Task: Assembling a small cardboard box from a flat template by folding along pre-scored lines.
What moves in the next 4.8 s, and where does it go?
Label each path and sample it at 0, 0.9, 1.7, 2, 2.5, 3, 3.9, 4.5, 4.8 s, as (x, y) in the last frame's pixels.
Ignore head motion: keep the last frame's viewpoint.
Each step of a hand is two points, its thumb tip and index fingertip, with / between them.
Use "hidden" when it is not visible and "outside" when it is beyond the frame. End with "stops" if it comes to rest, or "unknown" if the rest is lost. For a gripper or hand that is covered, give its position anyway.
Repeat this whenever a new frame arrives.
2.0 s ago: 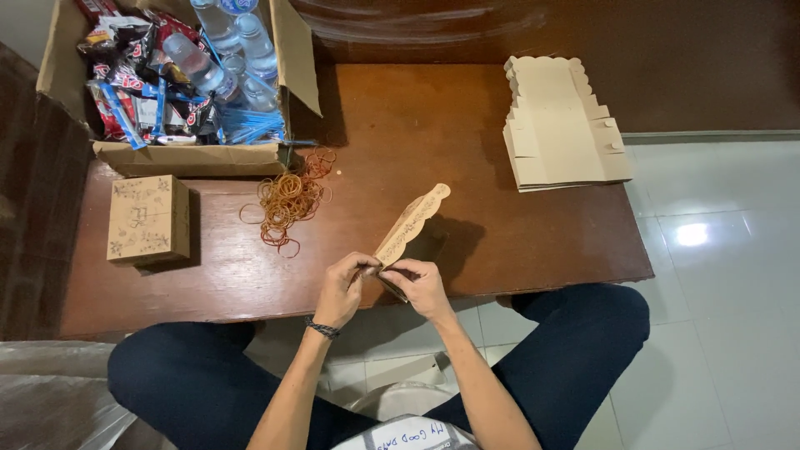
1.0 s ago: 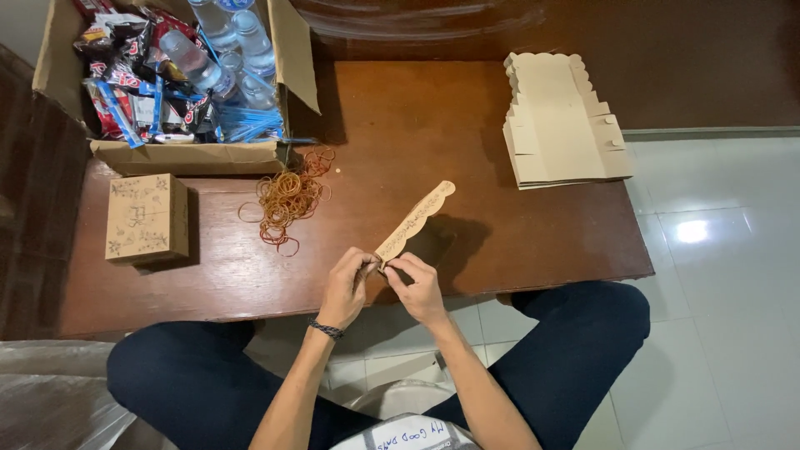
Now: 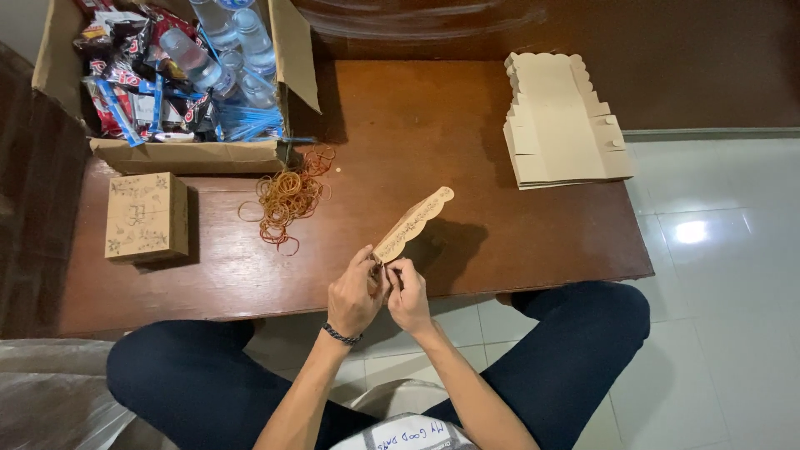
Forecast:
small scalloped cardboard box: (410, 240) (420, 261) (419, 261) (419, 261) (421, 260) (424, 262) (406, 265) (391, 267) (390, 264)
left hand: (380, 269)/(375, 262) (372, 270)/(380, 259) (369, 264)/(378, 261) (367, 266)/(378, 260) (372, 271)/(384, 260) (376, 266)/(378, 258) (355, 260)/(355, 249) (338, 251)/(341, 243) (337, 250)/(337, 243)
right hand: (388, 269)/(388, 276) (385, 263)/(390, 268) (384, 264)/(387, 269) (386, 265)/(387, 268) (384, 261)/(387, 266) (387, 261)/(382, 262) (371, 279)/(365, 265) (438, 258)/(443, 254) (439, 258)/(431, 227)

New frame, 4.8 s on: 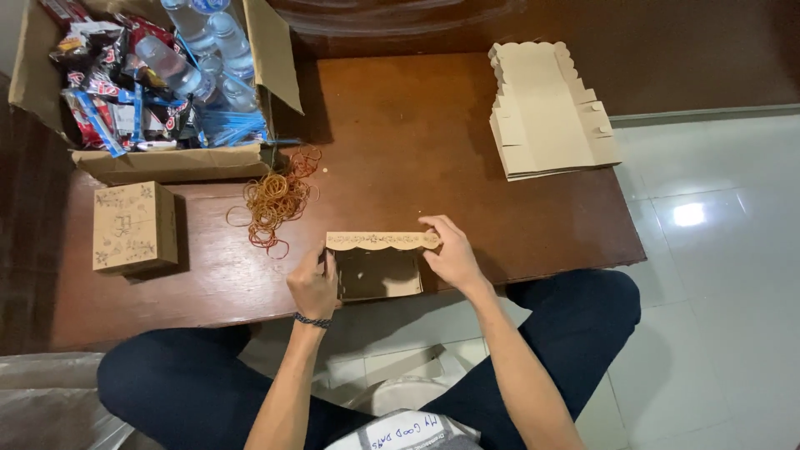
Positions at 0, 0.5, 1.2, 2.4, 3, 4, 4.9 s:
small scalloped cardboard box: (379, 262) (385, 257) (362, 269) (346, 261) stops
left hand: (325, 251)/(325, 244) (347, 258)/(303, 238) (396, 267)/(400, 276) (377, 277)/(384, 272) stops
right hand: (428, 254)/(419, 223) (421, 229)/(418, 225) (404, 260)/(396, 260) (394, 266)/(390, 265) (393, 267)/(390, 266) (393, 273)/(389, 274) (393, 272)/(387, 273)

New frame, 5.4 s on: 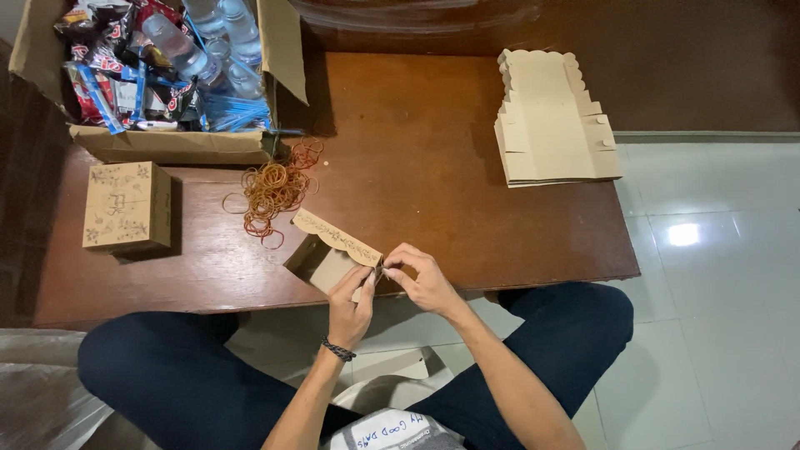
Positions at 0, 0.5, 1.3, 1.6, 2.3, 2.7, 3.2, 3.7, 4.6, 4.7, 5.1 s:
small scalloped cardboard box: (334, 254) (333, 258) (331, 252) (335, 251) (335, 255) (339, 265) (340, 264) (361, 256) (381, 256) stops
left hand: (370, 274)/(379, 265) (380, 279)/(382, 265) (366, 278)/(371, 265) (368, 271)/(376, 264) (376, 273)/(383, 273) (377, 276)/(384, 271) (381, 275)/(384, 264) (314, 259)/(296, 211) (329, 250)/(336, 226) (330, 251)/(336, 228) (337, 257)/(344, 232)
right hand: (384, 269)/(379, 269) (385, 268)/(380, 268) (381, 269)/(376, 269) (383, 271)/(377, 269) (383, 274)/(377, 252) (390, 275)/(379, 255) (388, 265)/(382, 250) (405, 248)/(398, 236) (427, 237)/(426, 235) (427, 237)/(427, 235) (436, 233)/(436, 233)

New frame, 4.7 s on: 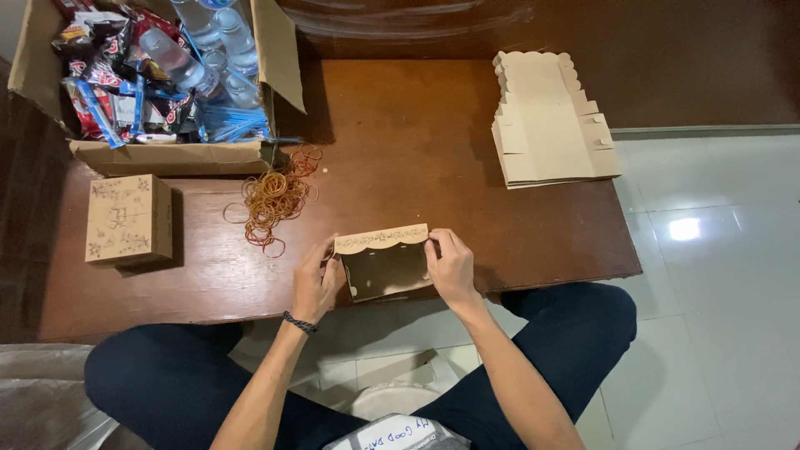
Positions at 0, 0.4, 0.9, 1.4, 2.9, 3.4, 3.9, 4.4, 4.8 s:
small scalloped cardboard box: (384, 261) (390, 262) (391, 265) (387, 262) (384, 246) (382, 248) (383, 255) (386, 257) (380, 241)
left hand: (332, 258)/(337, 235) (340, 263)/(346, 238) (341, 264)/(349, 238) (336, 254)/(338, 229) (350, 238)/(318, 226) (350, 250)/(325, 225) (352, 261)/(330, 233) (346, 262)/(332, 238) (343, 245)/(336, 232)
right hand: (429, 241)/(429, 239) (437, 236)/(438, 237) (436, 247)/(437, 249) (431, 249)/(434, 235) (421, 239)/(441, 217) (396, 255)/(389, 240) (363, 254)/(362, 246) (384, 250)/(387, 248) (423, 231)/(431, 210)

